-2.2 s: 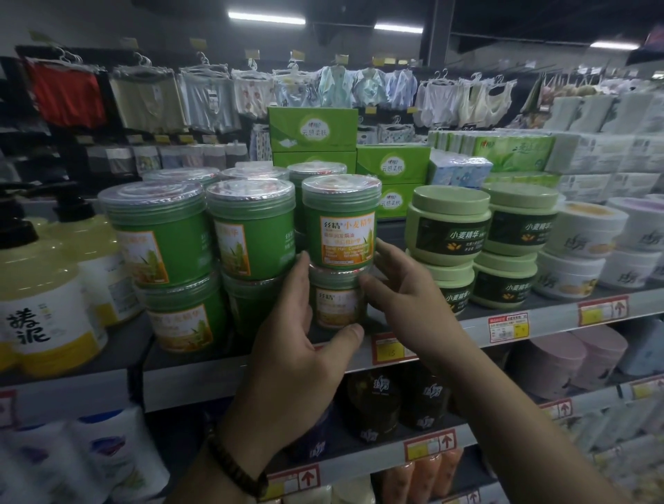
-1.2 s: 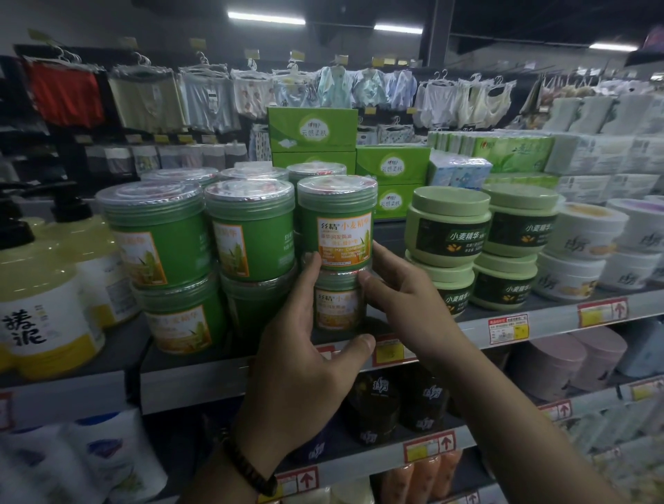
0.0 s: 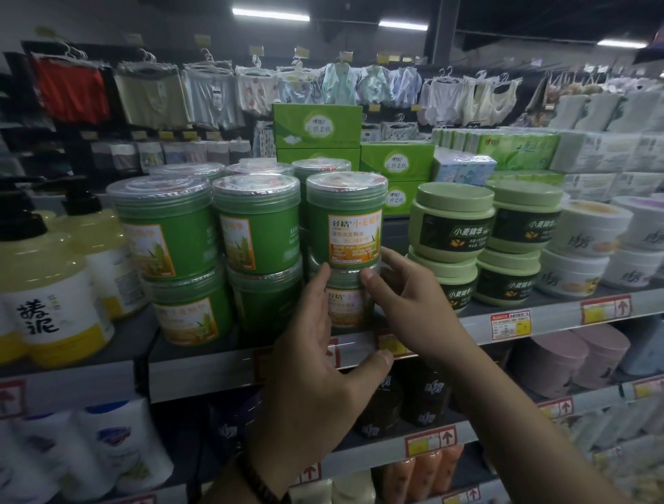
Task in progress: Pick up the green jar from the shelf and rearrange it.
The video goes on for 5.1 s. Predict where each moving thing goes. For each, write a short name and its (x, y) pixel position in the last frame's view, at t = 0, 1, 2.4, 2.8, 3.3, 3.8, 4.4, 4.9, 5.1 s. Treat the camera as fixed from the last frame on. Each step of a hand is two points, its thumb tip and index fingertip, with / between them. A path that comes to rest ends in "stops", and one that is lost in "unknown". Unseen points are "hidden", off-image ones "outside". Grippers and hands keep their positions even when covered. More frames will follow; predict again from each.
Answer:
green jar with silver lid: (266, 299) (266, 299) (258, 305) (259, 303) (257, 303) (257, 303) (257, 306) stops
left hand: (382, 358)/(339, 267) (352, 357)/(322, 285) (264, 352)/(237, 278) (259, 351)/(242, 278) (268, 337)/(263, 274) (278, 333)/(265, 273) (265, 348)/(263, 273) (276, 357)/(273, 286) (281, 353)/(275, 288)
right hand: (368, 271)/(357, 252) (375, 279)/(383, 254) (281, 329)/(283, 280) (280, 330)/(278, 281) (277, 319)/(275, 283) (283, 319)/(271, 292) (281, 333)/(266, 295) (290, 330)/(268, 289) (295, 329)/(271, 289)

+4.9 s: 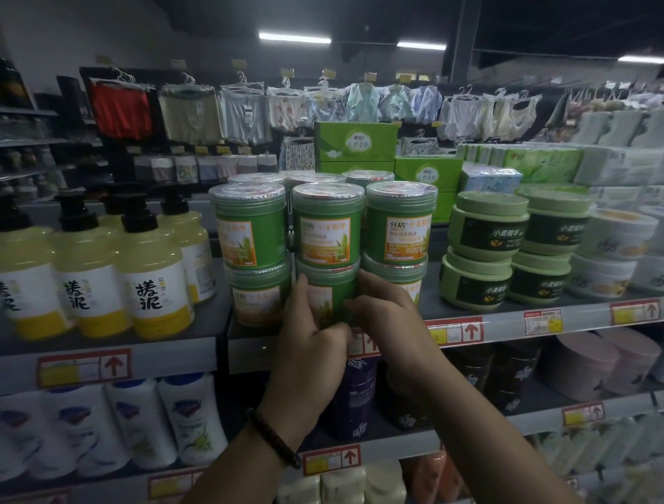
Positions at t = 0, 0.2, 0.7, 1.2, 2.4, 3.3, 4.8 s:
left hand: (343, 334)/(341, 274) (345, 332)/(343, 275) (339, 317)/(322, 256) (331, 333)/(311, 258) (329, 330)/(324, 259) (335, 329)/(320, 263) (330, 308)/(296, 236)
right hand: (354, 312)/(332, 279) (355, 313)/(334, 279) (355, 321)/(332, 283) (360, 324)/(335, 273) (363, 325)/(337, 270) (360, 327)/(336, 275) (365, 300)/(360, 243)

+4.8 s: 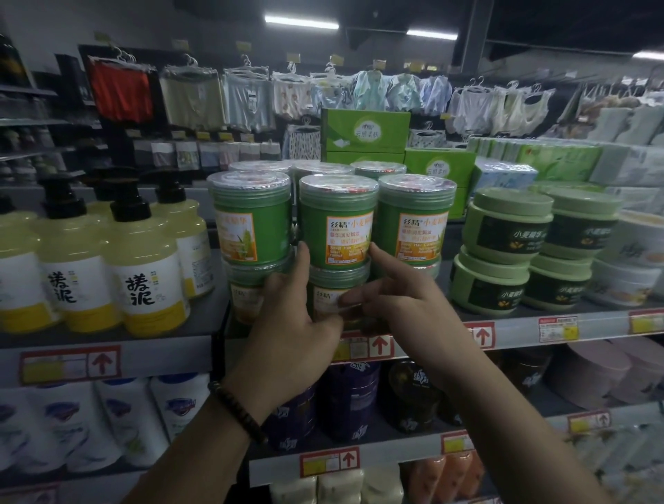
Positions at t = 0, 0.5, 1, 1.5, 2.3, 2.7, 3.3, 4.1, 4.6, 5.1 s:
green jar with silver lid: (336, 295) (328, 283) stops
left hand: (336, 310)/(300, 231) (340, 303)/(299, 227) (340, 301)/(309, 227) (345, 298)/(306, 227) (341, 302)/(312, 241) (313, 305)/(302, 262) (244, 306)/(231, 281) (248, 307)/(245, 258) (240, 328)/(249, 257) (244, 334)/(249, 260)
right hand: (373, 303)/(369, 240) (362, 315)/(373, 240) (363, 301)/(369, 235) (359, 304)/(374, 233) (367, 301)/(380, 236) (351, 299)/(341, 282) (297, 320)/(284, 276) (279, 338)/(270, 273) (285, 343)/(272, 271) (283, 350)/(268, 272)

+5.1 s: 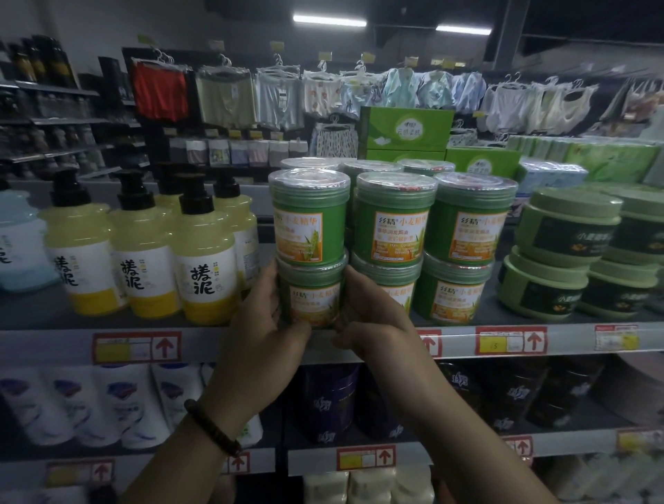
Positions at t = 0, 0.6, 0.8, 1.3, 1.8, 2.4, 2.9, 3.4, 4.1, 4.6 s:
left hand: (299, 327)/(306, 254) (296, 313)/(283, 247) (305, 287)/(265, 222) (314, 281)/(291, 214) (329, 282)/(298, 215) (322, 294)/(289, 218) (327, 296)/(288, 221) (316, 279)/(280, 212) (332, 120)/(332, 117) (399, 105)/(400, 107)
right hand: (341, 344)/(323, 267) (355, 325)/(339, 276) (359, 296)/(350, 248) (342, 293)/(342, 231) (326, 293)/(336, 230) (338, 304)/(339, 231) (339, 300)/(343, 224) (358, 286)/(351, 236) (467, 136)/(444, 133) (501, 98)/(482, 107)

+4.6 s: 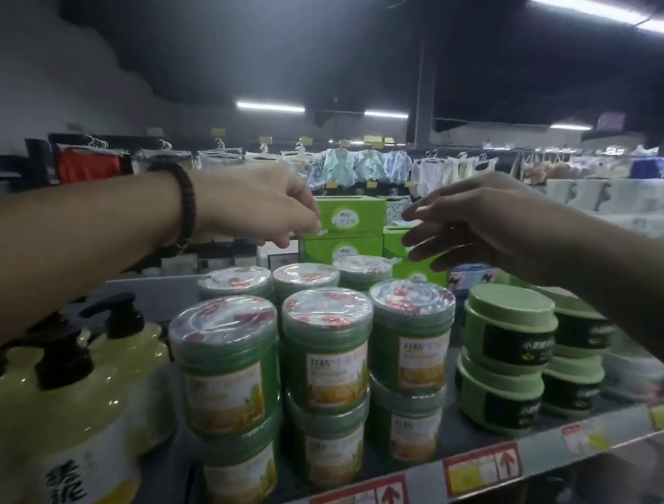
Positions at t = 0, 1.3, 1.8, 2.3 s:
green jar with silver lid: (364, 275) (362, 289) stops
left hand: (321, 224)/(323, 225) (351, 250)/(343, 263) unknown
right hand: (422, 217)/(406, 223) (370, 263)/(377, 279) (362, 266)/(362, 290) (368, 268)/(366, 294)

